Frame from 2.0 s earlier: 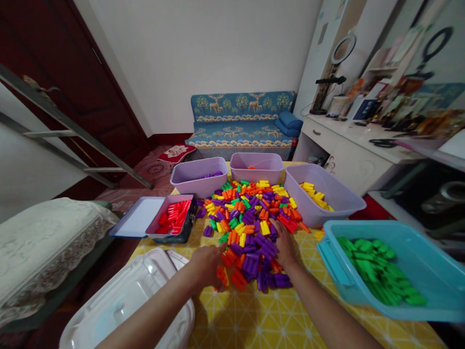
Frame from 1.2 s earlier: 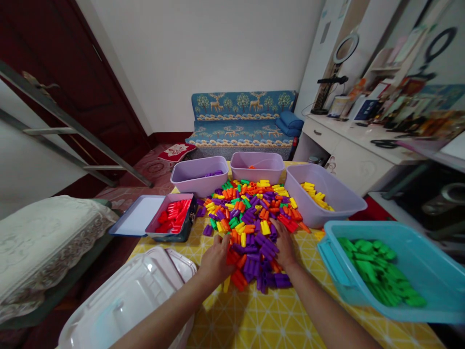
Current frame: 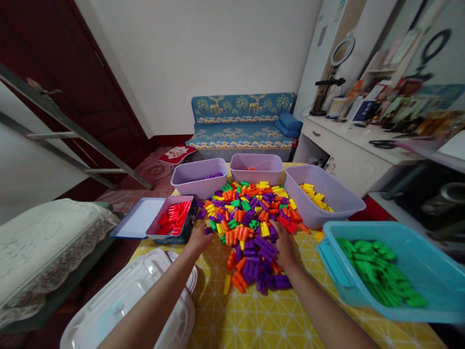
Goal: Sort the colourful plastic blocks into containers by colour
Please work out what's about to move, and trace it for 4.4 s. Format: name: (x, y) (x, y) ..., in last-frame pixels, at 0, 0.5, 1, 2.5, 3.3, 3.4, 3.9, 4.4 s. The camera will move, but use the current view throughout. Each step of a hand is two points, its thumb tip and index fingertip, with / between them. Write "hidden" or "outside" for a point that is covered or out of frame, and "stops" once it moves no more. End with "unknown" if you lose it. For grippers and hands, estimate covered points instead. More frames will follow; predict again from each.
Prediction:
purple plastic block: hidden hidden hidden (265, 244) (270, 236) (270, 236) (277, 235) (268, 235)
left hand: (213, 235)/(213, 225) (212, 232)/(208, 219) (217, 232)/(214, 218) (222, 223)/(225, 217) stops
right hand: (268, 237)/(269, 220) (268, 238)/(269, 219) (269, 238)/(269, 220) (263, 246)/(265, 242) (268, 237)/(269, 237) (267, 236)/(269, 236) (270, 233)/(273, 222) (266, 236)/(261, 222)

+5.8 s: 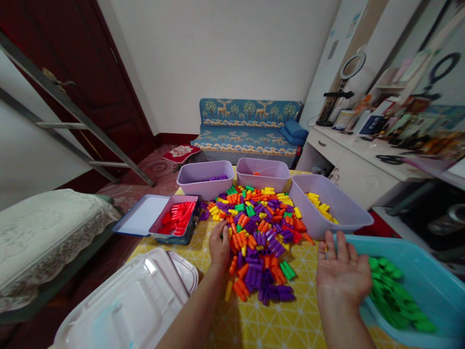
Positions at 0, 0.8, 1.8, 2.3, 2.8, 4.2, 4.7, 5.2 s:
right hand: (364, 252)/(352, 236) (242, 247)/(235, 228) (260, 213)/(261, 211) (268, 227)/(266, 224) (272, 244)/(275, 235) (252, 238)/(251, 236) (270, 216)/(267, 213) (299, 247)/(297, 236)

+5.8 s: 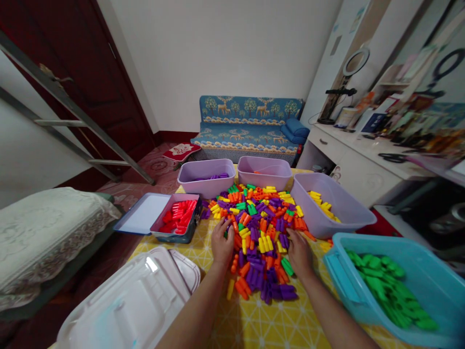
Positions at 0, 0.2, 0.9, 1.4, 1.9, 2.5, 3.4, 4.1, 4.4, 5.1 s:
yellow plastic block: (265, 243) (265, 243) (266, 244) (266, 224) (307, 186) hidden hidden hidden hidden hidden
left hand: (231, 227)/(233, 221) (230, 226)/(233, 221) (268, 256)/(277, 244) (268, 224)/(271, 219) (315, 190)/(313, 175) (255, 232)/(255, 215) (251, 242)/(256, 227) (244, 214)/(244, 213) (240, 216)/(242, 213) (229, 228)/(231, 229)

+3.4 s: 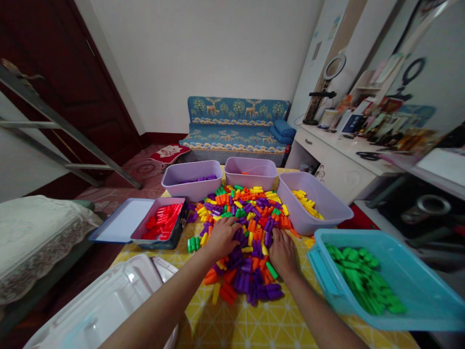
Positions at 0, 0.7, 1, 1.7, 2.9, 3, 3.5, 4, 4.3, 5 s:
left hand: (238, 243)/(243, 228) (229, 216)/(231, 215) (226, 218)/(229, 215) (216, 231)/(218, 232) (228, 227)/(232, 224) (239, 222)/(242, 210) (265, 233)/(266, 222) (263, 225)/(264, 224) (266, 232)/(264, 223) (253, 226)/(254, 220)

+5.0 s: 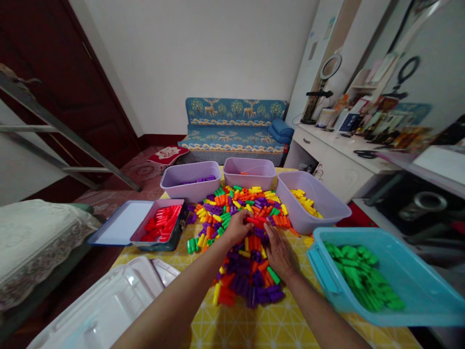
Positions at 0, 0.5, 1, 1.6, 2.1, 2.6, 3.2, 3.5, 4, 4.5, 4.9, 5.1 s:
bunch of red plastic blocks: (256, 222) (231, 208) (225, 211) (222, 216) (228, 218) (231, 221) (228, 221) (228, 220) (226, 215) hidden hidden hidden
left hand: (252, 226)/(253, 220) (228, 214)/(227, 208) (225, 214)/(219, 208) (225, 217)/(221, 214) (231, 220)/(227, 213) (234, 222)/(228, 217) (237, 222)/(229, 221) (236, 222)/(233, 220) (238, 216)/(235, 214) unknown

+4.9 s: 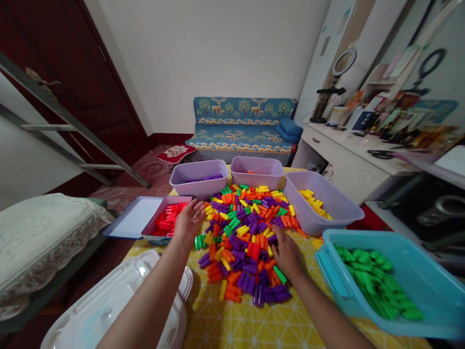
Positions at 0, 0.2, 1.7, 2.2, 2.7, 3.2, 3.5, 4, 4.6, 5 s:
left hand: (195, 203)/(197, 201) (229, 229)/(229, 221) unknown

